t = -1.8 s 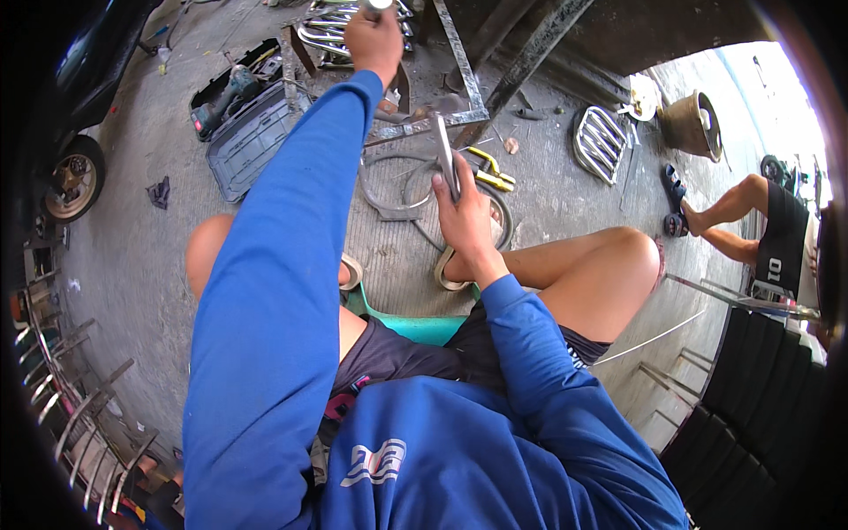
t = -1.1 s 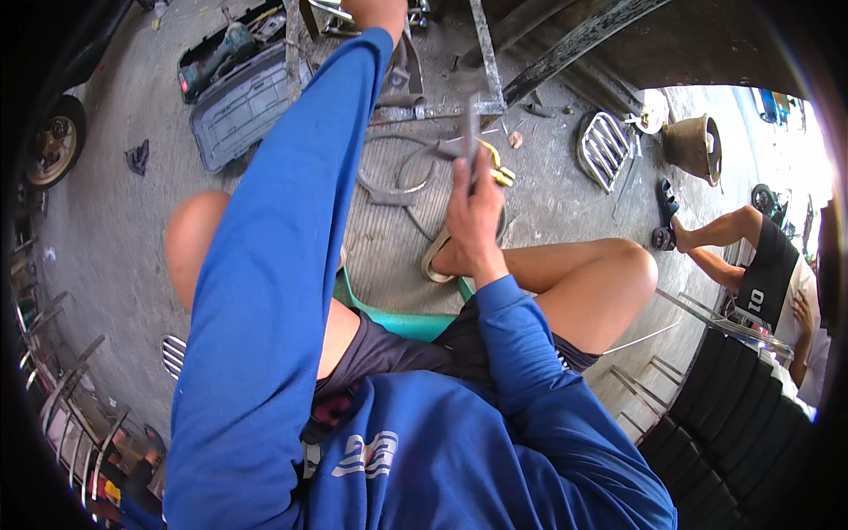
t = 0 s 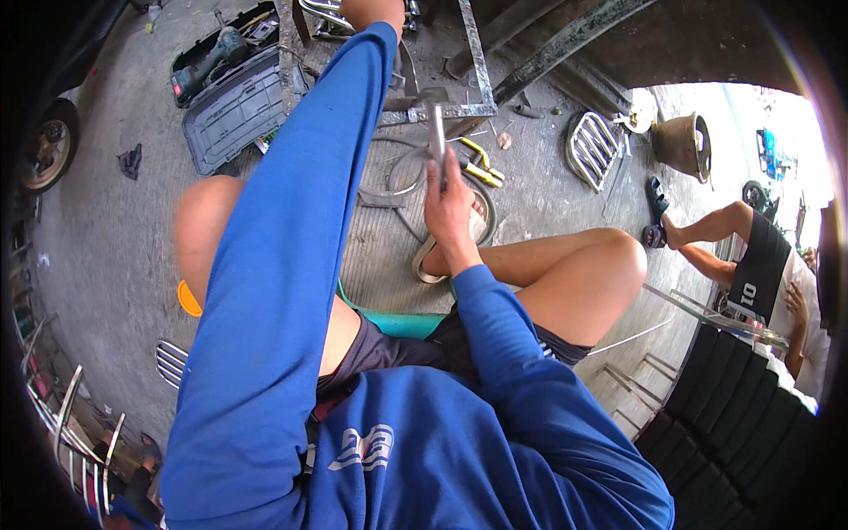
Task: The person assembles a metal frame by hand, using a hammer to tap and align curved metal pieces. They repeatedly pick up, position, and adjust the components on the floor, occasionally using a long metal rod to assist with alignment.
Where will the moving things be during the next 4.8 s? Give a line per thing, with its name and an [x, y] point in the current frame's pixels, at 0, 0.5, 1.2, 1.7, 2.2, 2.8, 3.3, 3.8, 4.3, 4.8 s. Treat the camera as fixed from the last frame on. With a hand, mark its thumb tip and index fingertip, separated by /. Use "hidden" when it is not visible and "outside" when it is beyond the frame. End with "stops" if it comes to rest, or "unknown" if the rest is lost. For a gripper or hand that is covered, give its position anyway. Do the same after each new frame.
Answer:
metal-handled hammer: [436, 132] [507, 116] [462, 131] [471, 116] [460, 124] [464, 111] [462, 104] [459, 105] [446, 116] [464, 121]
grey stand leg with chrome lever: [403, 66] [400, 76] [399, 71] [409, 57] [413, 69] [413, 69] [413, 72] [405, 68] [403, 61] [422, 67]
left hand: outside outside outside outside outside/[358, 14] outside [347, 4]/[353, 6] outside/[349, 6] outside [334, 8]/[358, 19]
right hand: [436, 164]/[453, 144] [458, 163]/[480, 143] [451, 163]/[465, 148] [472, 157]/[487, 141] [452, 159]/[468, 150] [471, 159]/[489, 160] [479, 165]/[497, 153] [464, 147]/[474, 156] [451, 161]/[470, 163] [461, 159]/[474, 165]

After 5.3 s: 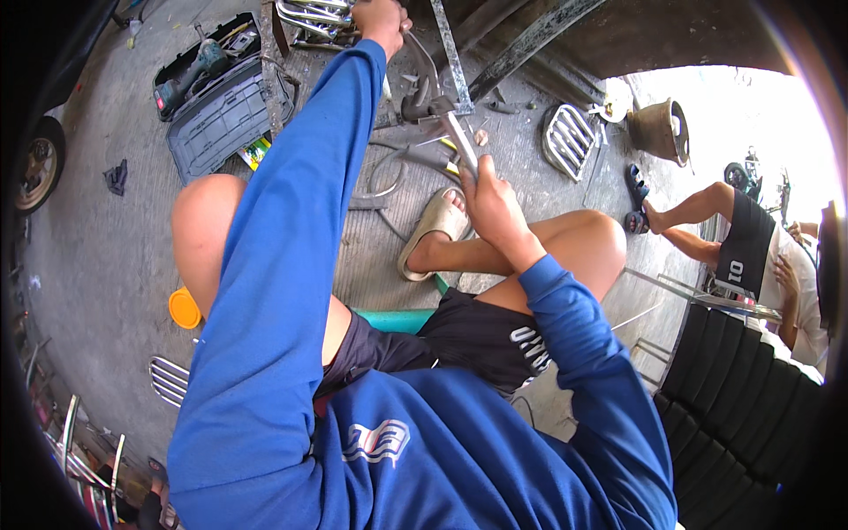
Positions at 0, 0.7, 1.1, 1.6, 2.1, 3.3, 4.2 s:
metal-handled hammer: [454, 132] [457, 143] [395, 224] [382, 222] stops
grey U-shaped motorcycle stand piece: [370, 201] [370, 201] [370, 201] [370, 201] [356, 175] [412, 38] [357, 35]
grey stand leg with chrome lever: [421, 69] [413, 69] outside [222, 51] [211, 48] outside [470, 58]
right hand: [457, 178]/[476, 173] [461, 182]/[476, 182] [405, 232]/[409, 218] [356, 201]/[356, 190] [352, 198]/[364, 177] [382, 58]/[377, 23] [433, 80]/[435, 62]

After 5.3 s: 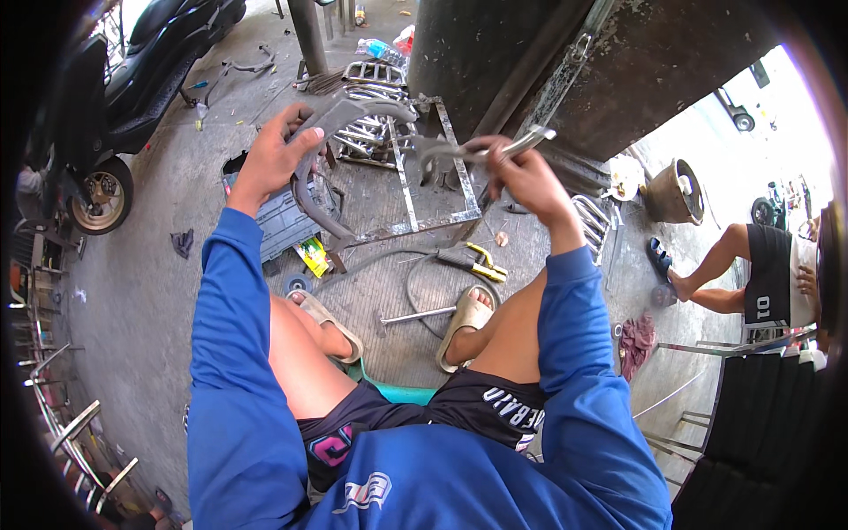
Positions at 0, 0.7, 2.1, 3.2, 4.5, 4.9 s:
grey U-shaped motorcycle stand piece: [331, 117] [329, 122] [314, 133] [367, 182] stops
grey stand leg with chrome lever: [466, 154] [453, 166] [475, 196] [518, 196] [523, 195] [526, 192]
left hand: [320, 131]/[319, 121] [317, 134]/[319, 124] [294, 145]/[304, 132] [352, 183]/[362, 178] [354, 192]/[354, 174] [360, 193]/[355, 178]
right hand: [493, 139]/[473, 151] [489, 119]/[500, 114] [501, 139]/[483, 151] [530, 169]/[523, 146] [553, 162]/[546, 141] [550, 162]/[542, 127]

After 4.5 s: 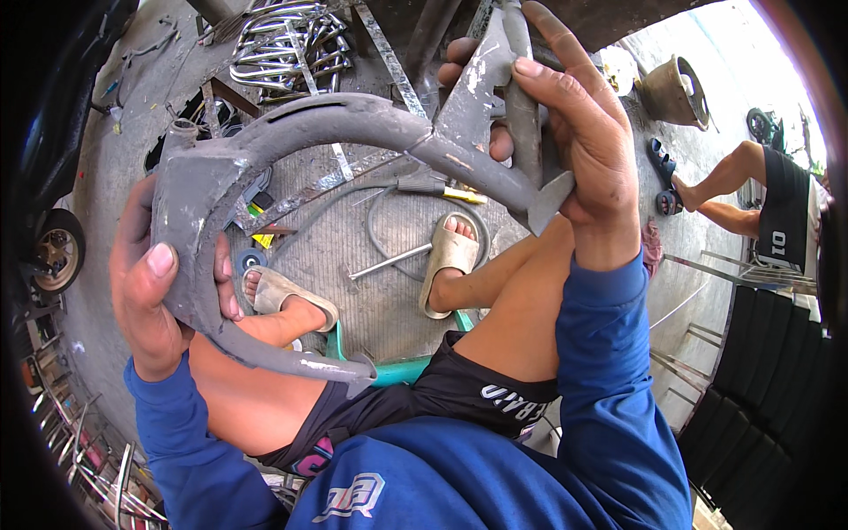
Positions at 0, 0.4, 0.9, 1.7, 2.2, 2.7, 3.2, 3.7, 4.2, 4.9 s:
grey U-shaped motorcycle stand piece: [209, 179] [209, 183] [212, 190] [217, 175] [211, 178] [198, 186] [218, 256] [213, 188] [212, 101] [187, 105]
grey stand leg with chrome lever: [493, 119] [497, 115] [496, 109] [487, 119] [467, 124] [466, 123] [546, 136] [526, 114] [426, 105] [410, 104]
left hand: [161, 242]/[197, 171] [164, 246]/[196, 177] [175, 254]/[200, 179] [175, 229]/[211, 172] [162, 208]/[215, 164] [157, 238]/[204, 180] [206, 346]/[177, 224] [210, 267]/[196, 174] [199, 119]/[223, 88] [169, 123]/[196, 87]
right hand: [549, 56]/[524, 21] [541, 57]/outside [557, 49]/[543, 13] [522, 63]/[524, 30] [478, 77]/[473, 54] [480, 68]/[480, 24] [616, 112]/outside [561, 64]/[590, 3] [447, 67]/[445, 53] [425, 58]/[435, 44]

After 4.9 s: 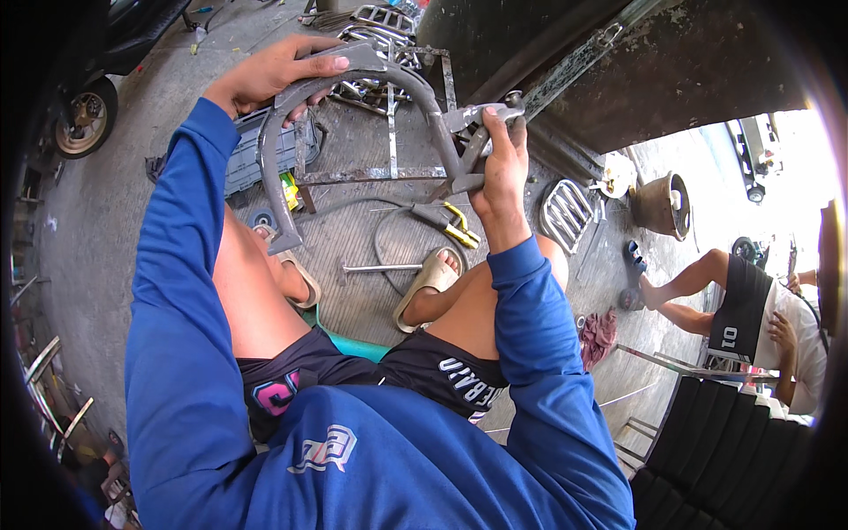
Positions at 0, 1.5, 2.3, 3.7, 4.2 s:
grey U-shaped motorcycle stand piece: [351, 61] [372, 88] [361, 100] [354, 95] [370, 97]
grey stand leg with chrome lever: [472, 136] [421, 149] [433, 165] [369, 187] [362, 250]
left hand: [349, 62]/[352, 54] [360, 96]/[361, 102] [359, 122]/[367, 96] [343, 121]/[368, 102] [357, 120]/[384, 103]
right hand: [493, 113]/[499, 108] [438, 132]/[464, 134] [436, 160]/[445, 144] [386, 190]/[403, 173] [372, 254]/[390, 243]

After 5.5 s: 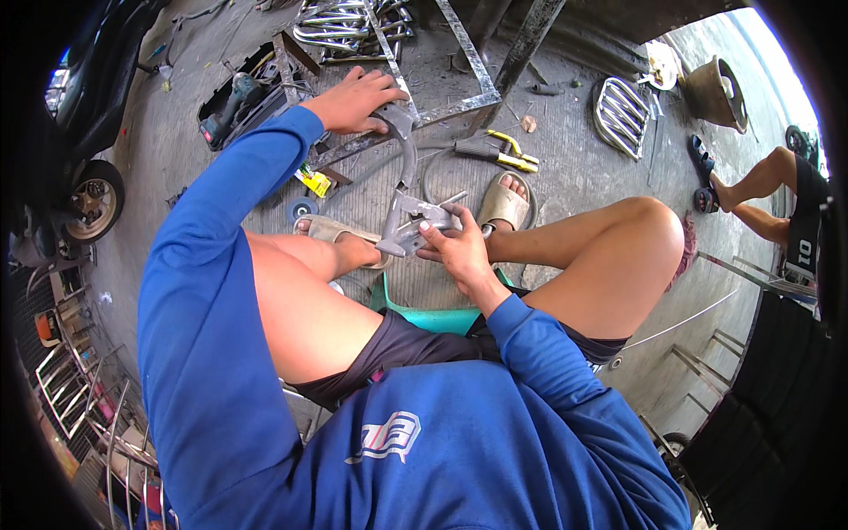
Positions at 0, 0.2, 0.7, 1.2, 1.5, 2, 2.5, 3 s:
grey U-shaped motorcycle stand piece: [387, 115] [390, 117] [414, 86] [422, 102] [419, 104] [414, 97] stops
grey stand leg with chrome lever: [415, 220] [417, 222] [413, 222] [414, 218] [419, 214] [420, 215] [434, 212] [521, 194]
left hand: [381, 130]/[404, 98] [377, 129]/[400, 100] [390, 98]/[401, 71] [398, 104]/[425, 81] [400, 113]/[421, 87] [380, 98]/[402, 57] [275, 302]/[282, 300] [273, 331]/[294, 318]
right hand: [425, 225]/[442, 210] [425, 228]/[443, 214] [420, 228]/[437, 210] [423, 224]/[441, 206] [427, 220]/[446, 205] [429, 219]/[447, 204] [449, 221]/[467, 190] [529, 221]/[565, 152]

